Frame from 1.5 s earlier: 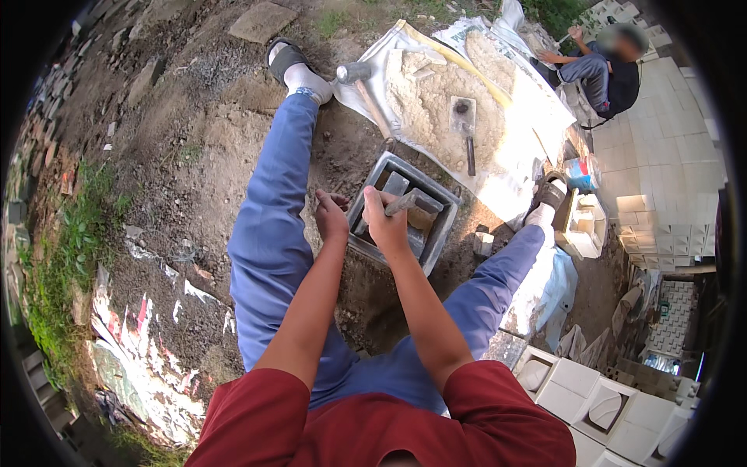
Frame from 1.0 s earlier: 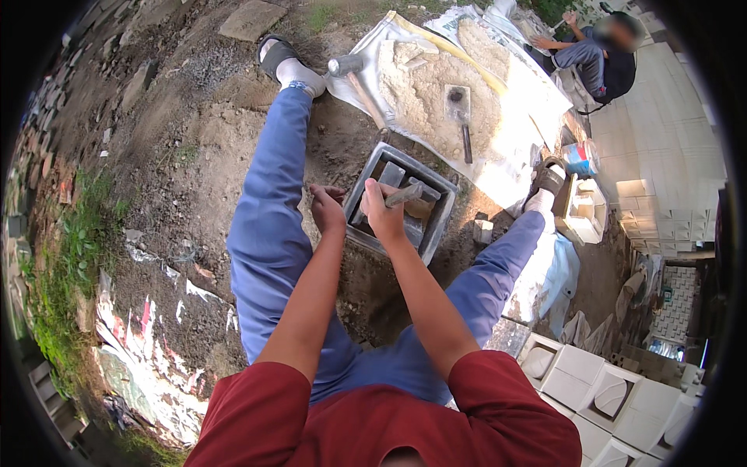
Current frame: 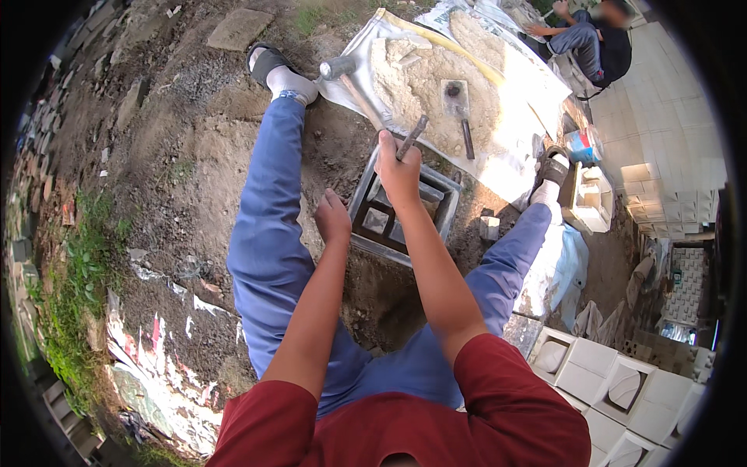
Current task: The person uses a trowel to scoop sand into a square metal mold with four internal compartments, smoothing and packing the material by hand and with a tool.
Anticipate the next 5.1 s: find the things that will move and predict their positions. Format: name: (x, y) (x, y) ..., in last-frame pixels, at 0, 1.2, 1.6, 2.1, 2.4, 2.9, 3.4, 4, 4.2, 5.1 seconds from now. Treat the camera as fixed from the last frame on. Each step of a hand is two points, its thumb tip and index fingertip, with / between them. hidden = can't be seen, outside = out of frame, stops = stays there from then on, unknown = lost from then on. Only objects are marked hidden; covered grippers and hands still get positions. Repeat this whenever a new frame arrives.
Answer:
wooden tamping stick with a block head: (407, 144) (426, 138) (419, 141) (502, 214) (493, 257) (485, 279) (505, 273) (451, 228) (423, 227) (408, 229)
left hand: (329, 188)/(344, 201) (338, 184)/(348, 199) (351, 188)/(350, 188) (399, 216)/(390, 188) (395, 239)/(383, 205) (389, 241)/(368, 219) (368, 198)/(358, 198) (328, 203)/(338, 198) (323, 208)/(339, 202) (325, 209)/(349, 203)
right hand: (379, 136)/(381, 165) (400, 122)/(393, 146) (405, 128)/(396, 150) (507, 191)/(493, 215) (498, 233)/(486, 256) (490, 257)/(482, 280) (508, 265)/(494, 277) (424, 207)/(428, 237) (403, 208)/(413, 240) (384, 213)/(389, 236)

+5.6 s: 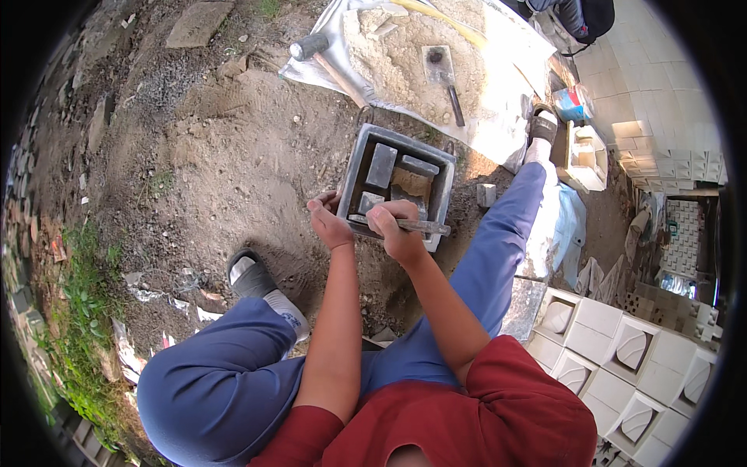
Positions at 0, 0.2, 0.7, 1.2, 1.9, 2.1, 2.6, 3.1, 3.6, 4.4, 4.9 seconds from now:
wooden tamping stick with a block head: (404, 224) (393, 212) (398, 221) (406, 211) (408, 227) (397, 218) (409, 220) (415, 223) (422, 223) (450, 225) (455, 231)
left hand: (309, 201)/(336, 192) (306, 202)/(330, 193) (308, 201)/(332, 193) (307, 198)/(330, 191) (309, 198)/(332, 190) (306, 199)/(329, 191) (307, 198)/(329, 192) (310, 198)/(331, 192) (313, 199)/(329, 195) (353, 192)/(336, 169) (373, 208)/(357, 178)
right hand: (372, 212)/(376, 226) (366, 203)/(373, 220) (367, 210)/(375, 222) (379, 206)/(389, 221) (429, 216)/(422, 234) (412, 205)/(409, 225) (423, 206)/(419, 228) (427, 213)/(425, 233) (439, 219)/(435, 239) (449, 208)/(448, 235) (458, 209)/(458, 234)

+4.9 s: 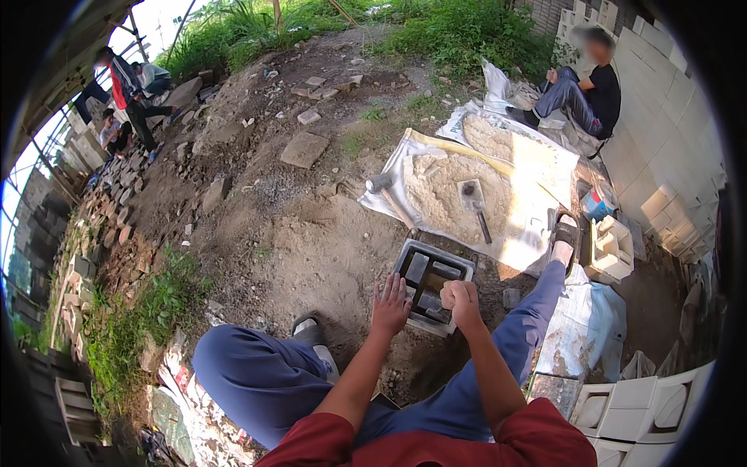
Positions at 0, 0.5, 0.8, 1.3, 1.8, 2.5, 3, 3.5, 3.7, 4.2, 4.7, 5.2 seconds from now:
wooden tamping stick with a block head: (453, 299) (455, 299) (465, 298) (464, 292) (457, 299) (446, 291) (436, 289) (410, 267) (407, 268) (402, 261) (410, 262) (412, 260)
left hand: (410, 301)/(401, 277) (412, 311)/(405, 287) (411, 309)/(404, 286) (408, 305)/(396, 281) (406, 306)/(395, 282) (398, 281)/(391, 277) (391, 278)/(401, 279) (389, 281)/(397, 276) (390, 280)/(397, 277) (388, 283)/(396, 279) stops
right hand: (452, 281)/(457, 304) (457, 277)/(460, 301) (449, 280)/(453, 302) (443, 282)/(447, 298) (436, 291)/(434, 296) (425, 286)/(422, 296) (428, 267)/(430, 286) (426, 231)/(424, 253) (418, 233)/(413, 253) (397, 249)/(396, 266) (402, 249)/(405, 264) (395, 250)/(399, 269)

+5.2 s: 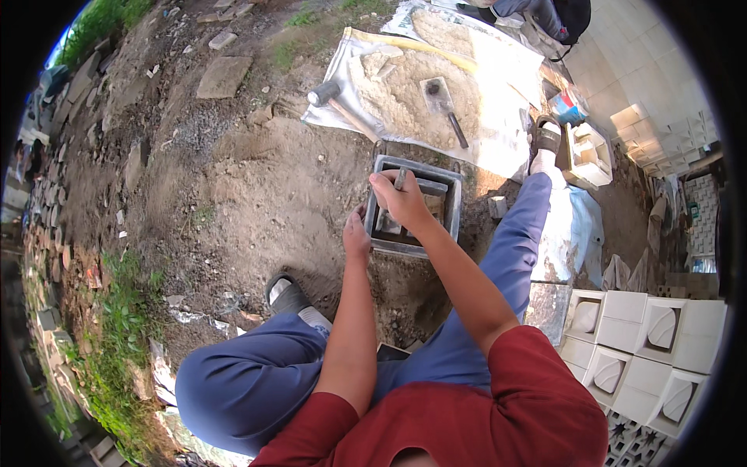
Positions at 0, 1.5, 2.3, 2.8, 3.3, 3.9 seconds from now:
wooden tamping stick with a block head: (397, 187) (399, 181) (513, 213) (510, 217) (528, 233) (533, 242)
left hand: (354, 212)/(363, 204) (351, 209)/(360, 202) (388, 219)/(374, 197) (420, 229)/(413, 210) (432, 221)/(418, 215) (427, 218)/(415, 218)
right hand: (373, 178)/(381, 200) (372, 166)/(379, 186) (509, 185)/(511, 214) (497, 197)/(501, 224) (532, 213)/(531, 241) (535, 224)/(533, 251)

